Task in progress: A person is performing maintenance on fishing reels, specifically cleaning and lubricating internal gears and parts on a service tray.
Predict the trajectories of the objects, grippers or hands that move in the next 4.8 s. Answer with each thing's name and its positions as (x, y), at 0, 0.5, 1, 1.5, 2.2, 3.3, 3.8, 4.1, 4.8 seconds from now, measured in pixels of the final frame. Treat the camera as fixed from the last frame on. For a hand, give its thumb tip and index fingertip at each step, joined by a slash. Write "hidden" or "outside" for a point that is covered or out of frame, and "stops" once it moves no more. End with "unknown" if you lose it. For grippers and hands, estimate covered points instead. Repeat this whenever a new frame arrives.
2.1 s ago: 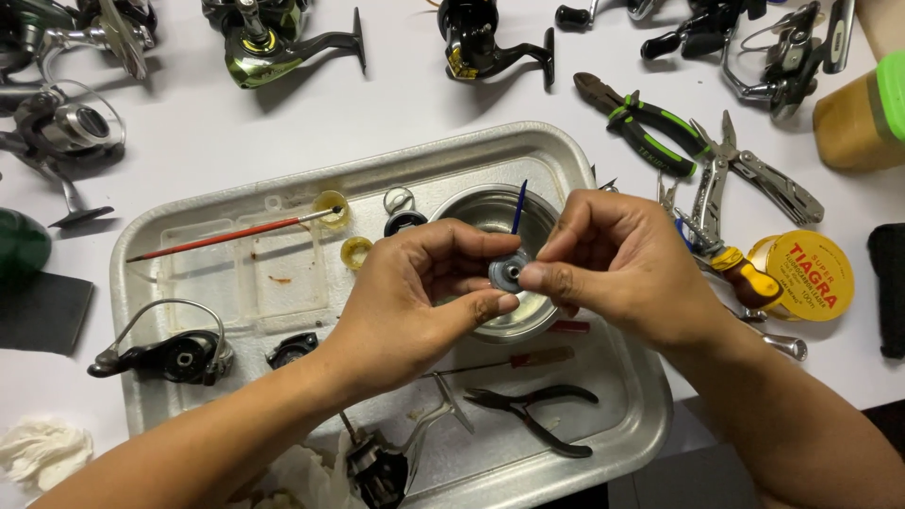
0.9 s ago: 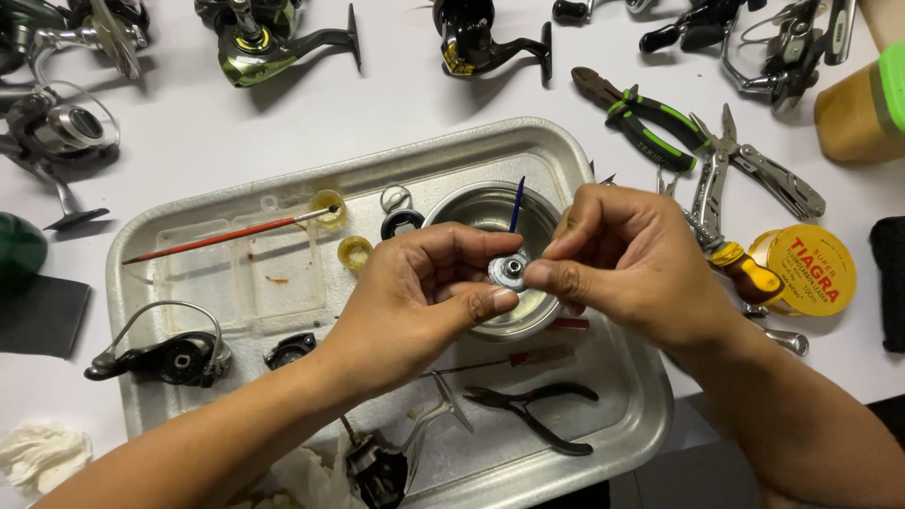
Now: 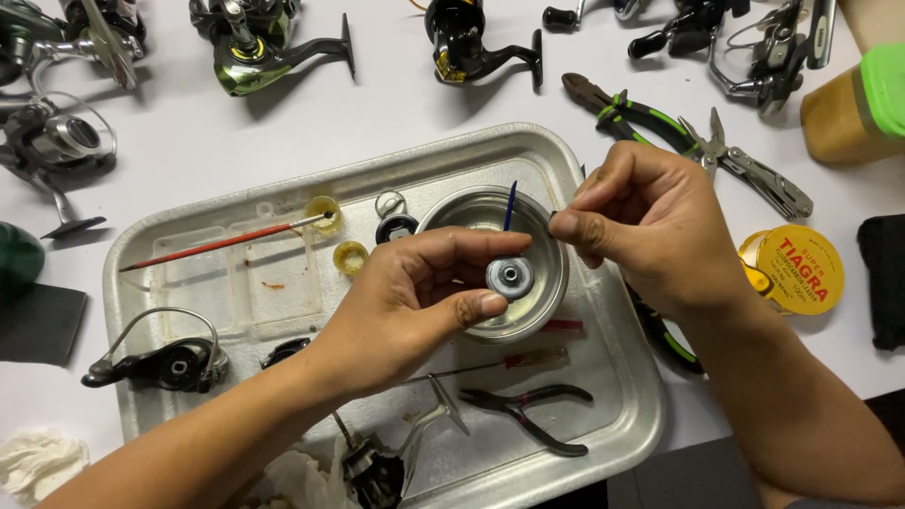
small silver reel gear: (509, 276) (506, 268) (509, 275) (513, 283) (516, 282) (507, 264) (507, 264) (494, 252) (486, 254)
small dark scrap of sandpaper: (552, 215) (514, 287) hidden hidden hidden hidden hidden hidden hidden
left hand: (505, 302)/(525, 247) (510, 303)/(513, 244) (511, 300)/(506, 256) (513, 303)/(516, 264) (512, 297)/(522, 257) (497, 280)/(492, 251) (492, 274)/(503, 246) (479, 261)/(491, 230) (495, 281)/(491, 232)
right hand: (554, 225)/(595, 215) (520, 298)/(541, 279) (522, 285)/(562, 256) (523, 289)/(567, 268) (535, 253)/(589, 239) (520, 275)/(560, 268) (540, 240)/(580, 236) (540, 243)/(527, 202) (543, 249)/(542, 220)

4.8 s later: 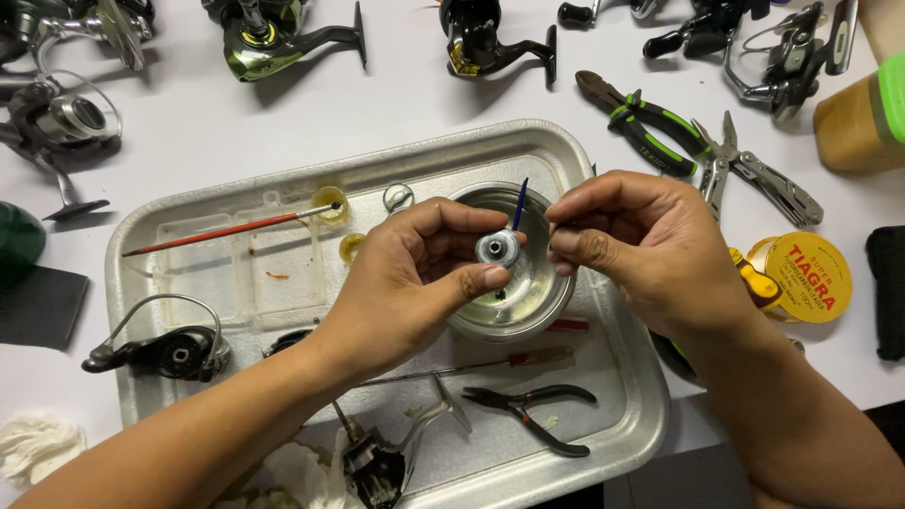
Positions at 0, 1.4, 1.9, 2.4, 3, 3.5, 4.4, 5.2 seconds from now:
small silver reel gear: (496, 250) (509, 259) (509, 261) (509, 261) (509, 264) (518, 276) (514, 266) (509, 270)
left hand: (506, 278)/(502, 228) (504, 277)/(500, 244) (503, 280)/(508, 241) (507, 283)/(502, 230) (508, 280)/(490, 246) (516, 295)/(496, 264) (512, 283)/(473, 246) (509, 287)/(478, 256)
right hand: (554, 247)/(553, 217) (525, 279)/(549, 269) (541, 249)/(570, 242) (527, 278)/(547, 266) (530, 272)/(544, 255) (531, 279)/(543, 259) (547, 262)/(562, 240) (522, 271)/(529, 257)

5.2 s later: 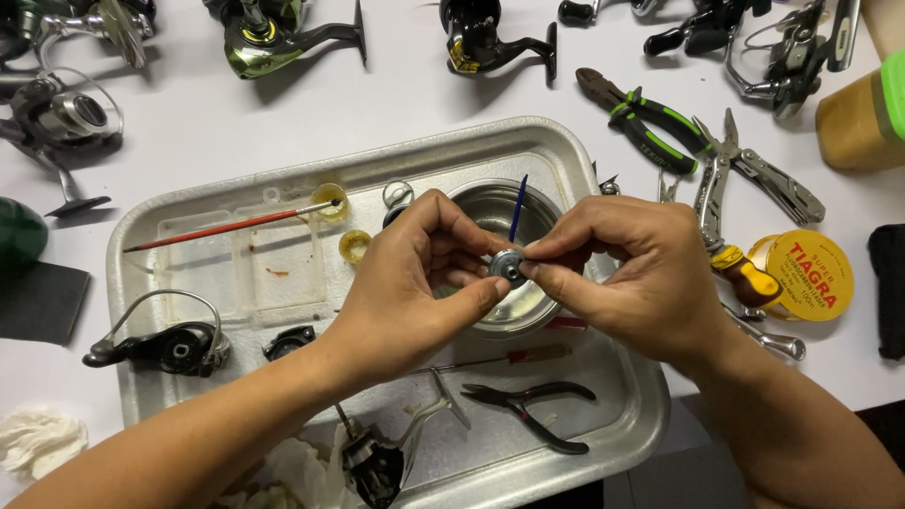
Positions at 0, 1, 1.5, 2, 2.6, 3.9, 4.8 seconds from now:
small silver reel gear: (509, 267) (507, 268) (509, 269) (510, 269) (506, 263) (508, 253) (507, 244)
small dark scrap of sandpaper: (526, 260) (522, 267) (523, 255) (549, 215) (553, 218) (521, 257) (575, 220)
left hand: (509, 284)/(478, 254) (509, 286)/(477, 255) (512, 290)/(471, 258) (513, 288)/(490, 238) (511, 283)/(515, 244) (495, 249)/(493, 254) (489, 245)/(526, 223)
right hand: (522, 269)/(528, 255) (519, 278)/(530, 265) (520, 268)/(535, 248) (548, 226)/(558, 212) (559, 222)/(575, 208) (524, 270)/(534, 251) (577, 210)/(602, 199)

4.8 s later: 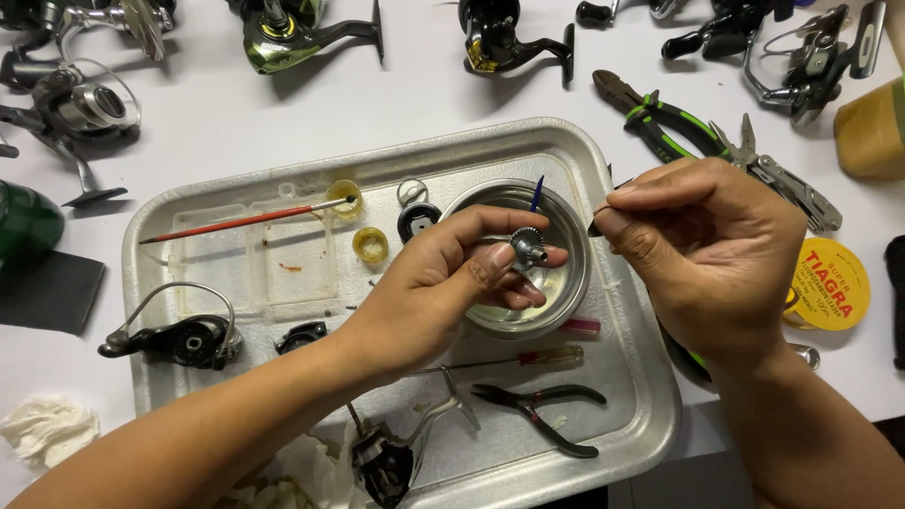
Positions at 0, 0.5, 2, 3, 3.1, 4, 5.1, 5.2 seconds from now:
small silver reel gear: (527, 247) (523, 246) (491, 233) (487, 249) (485, 249) (497, 251) stops
blue-handled small brush: (534, 206) (534, 206) (534, 206) (515, 246) (529, 253) (572, 247) (592, 242) (594, 257)
small dark scrap of sandpaper: (597, 225) (606, 215) hidden (607, 166) stops
left hand: (510, 248)/(545, 226) (507, 241)/(533, 236) (513, 259)/(495, 218) (499, 273)/(491, 207) (492, 270)/(490, 203) (510, 288)/(501, 211) (516, 281)/(508, 228) (514, 281)/(510, 228)
right hand: (598, 215)/(625, 205) (614, 201)/(639, 201) (549, 184)/(569, 160) (528, 241)/(528, 227) (527, 253)/(528, 240) (561, 241)/(577, 234) (582, 226)/(596, 224) (566, 256)/(587, 246)

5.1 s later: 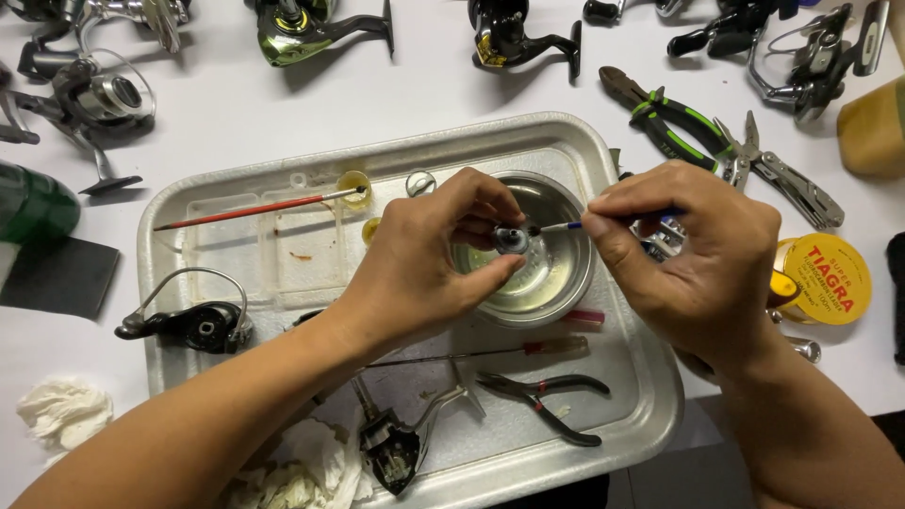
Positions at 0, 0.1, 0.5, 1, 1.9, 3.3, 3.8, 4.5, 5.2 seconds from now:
blue-handled small brush: (601, 222) (603, 236) (585, 234) (604, 217) (593, 238) (615, 223) (590, 213) (586, 237) (619, 223)
left hand: (523, 267)/(517, 215) (522, 267)/(519, 215) (519, 272)/(522, 221) (518, 269)/(517, 213) (512, 256)/(511, 218) (521, 262)/(520, 219) (502, 258)/(516, 212) (499, 248)/(502, 212) (500, 241)/(502, 217)
right hand: (589, 213)/(603, 211) (573, 242)/(594, 232) (561, 236)/(572, 226) (586, 208)/(598, 207) (570, 232)/(588, 233) (591, 217)/(612, 217) (579, 209)/(591, 203) (562, 231)/(572, 235) (592, 218)/(617, 217)

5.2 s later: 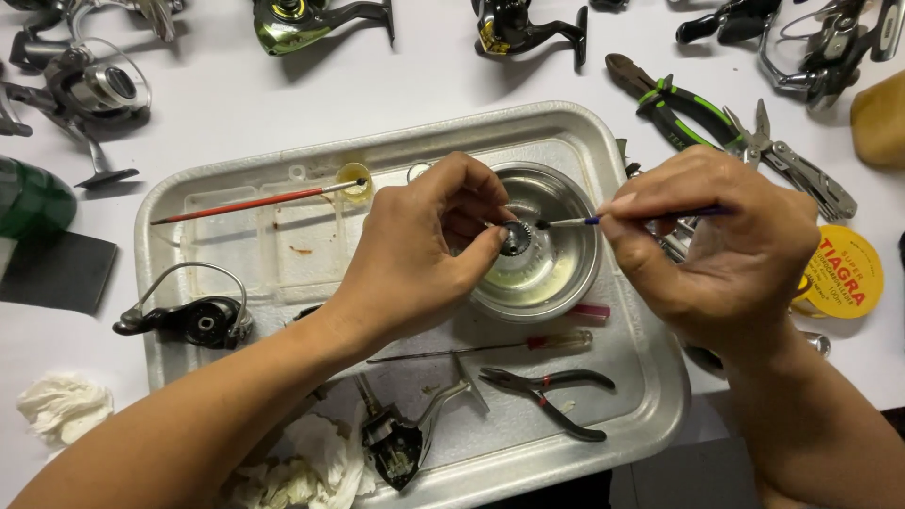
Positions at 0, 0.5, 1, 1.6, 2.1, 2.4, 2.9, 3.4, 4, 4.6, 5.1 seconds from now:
small silver reel gear: (513, 238) (517, 237) (506, 232) (512, 212) (515, 204) (502, 185) (554, 223) (524, 235) (494, 248) (497, 272) (498, 256)
blue-handled small brush: (629, 216) (606, 233) (611, 231) (617, 207) (637, 195) (640, 190) (623, 199) (622, 211) (620, 225) (616, 229) (590, 220)
left hand: (505, 235)/(506, 210) (499, 236)/(517, 213) (487, 227)/(524, 209) (500, 229)/(515, 175) (508, 211)/(508, 175) (492, 177)/(508, 155) (566, 214)/(567, 181) (514, 268)/(559, 240) (499, 280)/(524, 218) (501, 300)/(522, 233) (503, 287)/(521, 223)
right hand: (599, 211)/(626, 209) (590, 234)/(601, 229) (593, 228)/(602, 226) (601, 202)/(601, 202) (623, 187)/(622, 192) (629, 183)/(631, 183) (609, 192)/(609, 193) (605, 189)/(616, 185) (595, 214)/(601, 225) (591, 228)/(593, 227) (576, 219)/(592, 210)

